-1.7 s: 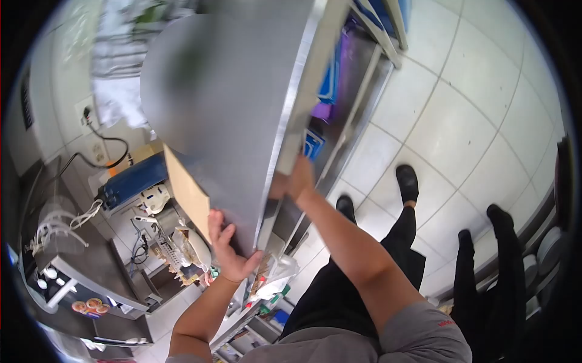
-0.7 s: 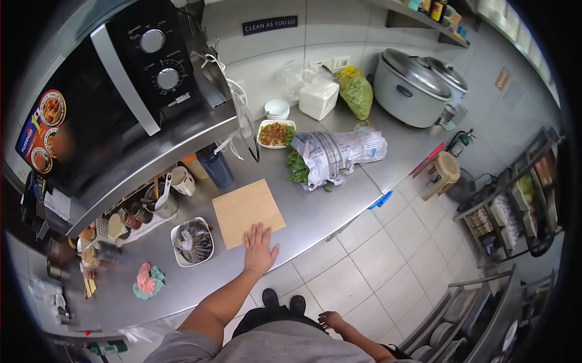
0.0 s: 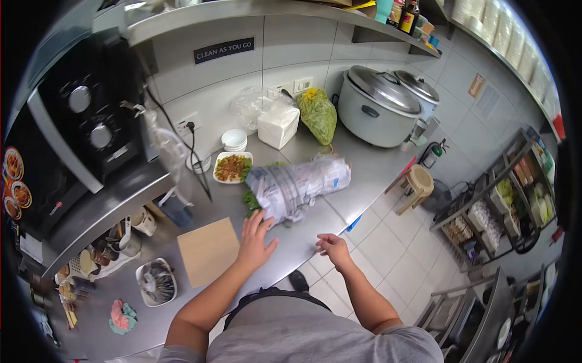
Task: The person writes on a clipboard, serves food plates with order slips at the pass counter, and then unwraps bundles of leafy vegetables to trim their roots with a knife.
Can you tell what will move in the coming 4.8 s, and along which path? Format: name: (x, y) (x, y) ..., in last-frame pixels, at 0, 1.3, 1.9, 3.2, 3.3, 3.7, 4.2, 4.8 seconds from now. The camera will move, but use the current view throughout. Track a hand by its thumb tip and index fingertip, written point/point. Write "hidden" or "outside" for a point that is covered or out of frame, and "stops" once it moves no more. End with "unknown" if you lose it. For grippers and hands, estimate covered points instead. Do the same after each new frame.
brown paper sheet: (209, 250) (209, 250) (209, 250) (209, 250) (211, 249) (223, 248) (239, 258) (238, 249)
bundle of leafy greens: (264, 195) (298, 171) (301, 163) (296, 173) stops
newspaper wrapping: (298, 186) (309, 187) (302, 182) (324, 205) stops
left hand: (276, 241)/(269, 218) (312, 203)/(314, 179) (311, 189)/(316, 172) (274, 235)/(258, 227) (253, 253)/(230, 247) (244, 246)/(240, 250) (204, 244)/(205, 239) (232, 246)/(219, 229)
right hand: (320, 244)/(317, 239) (352, 149)/(352, 152) (334, 113)/(332, 114) (352, 186)/(350, 181) (344, 186)/(341, 181) (294, 237)/(286, 226) (246, 240)/(247, 238) (248, 270)/(242, 248)

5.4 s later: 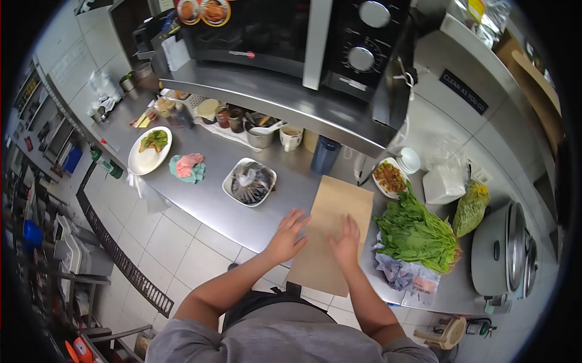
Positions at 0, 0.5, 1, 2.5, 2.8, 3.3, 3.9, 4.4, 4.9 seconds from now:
brown paper sheet: (331, 234) (330, 212) stops
white plate of rice and vegetables: (150, 150) (150, 150) (150, 150) (145, 159) (146, 158) (149, 158) (182, 163) (193, 155) (188, 150)
pink and green cloth: (187, 167) (187, 167) (187, 167) (175, 137) (196, 145) (257, 165) stops
left hand: (307, 238)/(309, 218) (172, 257)/(172, 248) (160, 235)/(160, 228) (137, 140)/(140, 139) (137, 139)/(141, 138) (134, 151)/(137, 149) (158, 169)/(160, 165) (169, 163)/(170, 161) (158, 162)/(162, 162)
right hand: (327, 234)/(345, 214) (331, 145)/(355, 144) (259, 156)/(267, 145) (143, 134)/(141, 134) (154, 136)/(155, 138) (202, 117)/(213, 110) (266, 101)/(269, 105) (262, 112)/(265, 115) (271, 102)/(273, 106)

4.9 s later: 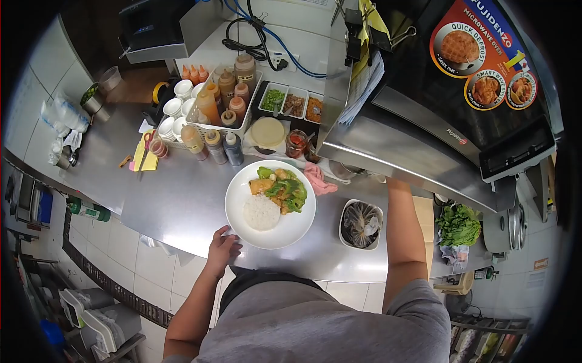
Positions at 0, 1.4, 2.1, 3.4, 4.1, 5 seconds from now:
wooden clothespin: hidden hidden hidden hidden (211, 253) (316, 222)
left hand: (232, 235)/(228, 227) (251, 231)/(243, 220) (239, 268)/(239, 270) (165, 311)/(164, 315) (158, 328)/(158, 327) (245, 221)/(249, 207)
right hand: (383, 138)/(382, 141) (365, 136)/(365, 138) (331, 165)/(335, 164) (245, 293)/(245, 291) (204, 259)/(206, 264) (323, 228)/(325, 230)

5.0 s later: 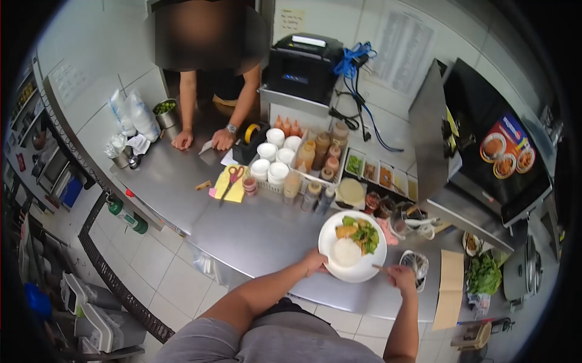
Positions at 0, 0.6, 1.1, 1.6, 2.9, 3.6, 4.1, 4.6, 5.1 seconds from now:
white plate of rice and vegetables: (352, 246) (202, 219) (160, 181) (161, 163) stops
wooden clothespin: (379, 268) (235, 244) (184, 182) (180, 158) stops
left hand: (328, 260)/(330, 250) (171, 237)/(179, 226) (142, 199)/(145, 194) (171, 199)/(176, 198) (158, 222)/(156, 227) (167, 237)/(168, 234) (175, 218)/(177, 215) (151, 221)/(156, 222) (159, 255)/(162, 258)
right hand: (390, 269)/(390, 271) (318, 266)/(318, 265) (204, 80)/(226, 72) (190, 235)/(194, 232) (177, 238)/(183, 236) (201, 303)/(205, 300) (173, 263)/(180, 264) (153, 211)/(158, 210) (164, 220)/(167, 219)

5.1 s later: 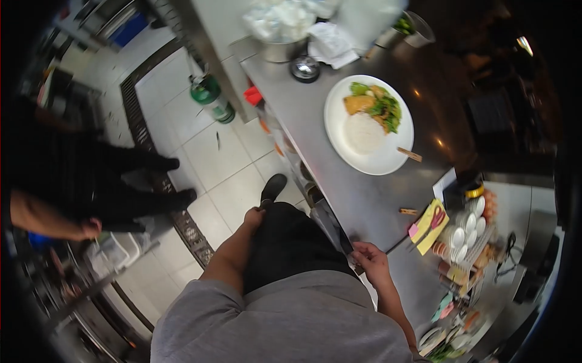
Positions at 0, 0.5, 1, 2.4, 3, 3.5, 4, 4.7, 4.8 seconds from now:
black pen: (218, 141) (218, 141) (218, 141) (175, 101) hidden hidden (214, 57) (418, 253) (435, 242)
left hand: (264, 210)/(263, 210) (218, 234)/(215, 235) (106, 118)/(105, 115) (140, 117)/(140, 116) (132, 98)/(131, 98) (103, 56)/(107, 55) (141, 49)/(151, 47) (389, 198)/(401, 195) (409, 206)/(420, 202)
right hand: (353, 254)/(353, 245) (249, 223)/(245, 211) (232, 161)/(232, 164) (171, 94)/(172, 94) (138, 96)/(140, 98) (96, 42)/(97, 45) (163, 27)/(170, 30) (436, 245)/(436, 246) (451, 233)/(452, 236)

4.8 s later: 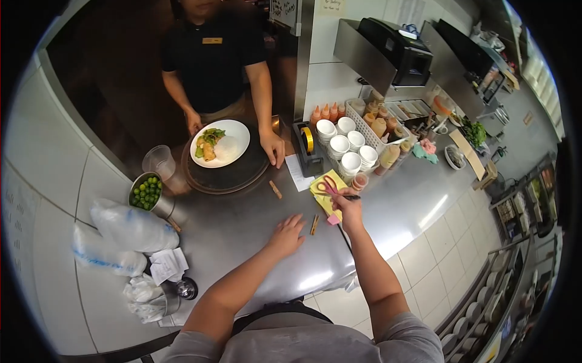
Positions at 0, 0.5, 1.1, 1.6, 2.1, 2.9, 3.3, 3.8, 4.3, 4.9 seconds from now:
black pen: (346, 197) (319, 151) (321, 151) (323, 150) (325, 151) (326, 149) (326, 149) (326, 149) (326, 149) (334, 164)
left hand: (303, 238)/(303, 222) (312, 205)/(304, 187) stops
right hand: (334, 198)/(338, 195) (310, 181)/(314, 180) (311, 181)/(314, 180) (312, 181)/(315, 180) (313, 181)/(315, 180) (315, 179)/(317, 179) (316, 179)/(319, 179) (316, 179)/(319, 180) (316, 180)/(318, 180) (322, 195)/(321, 186)

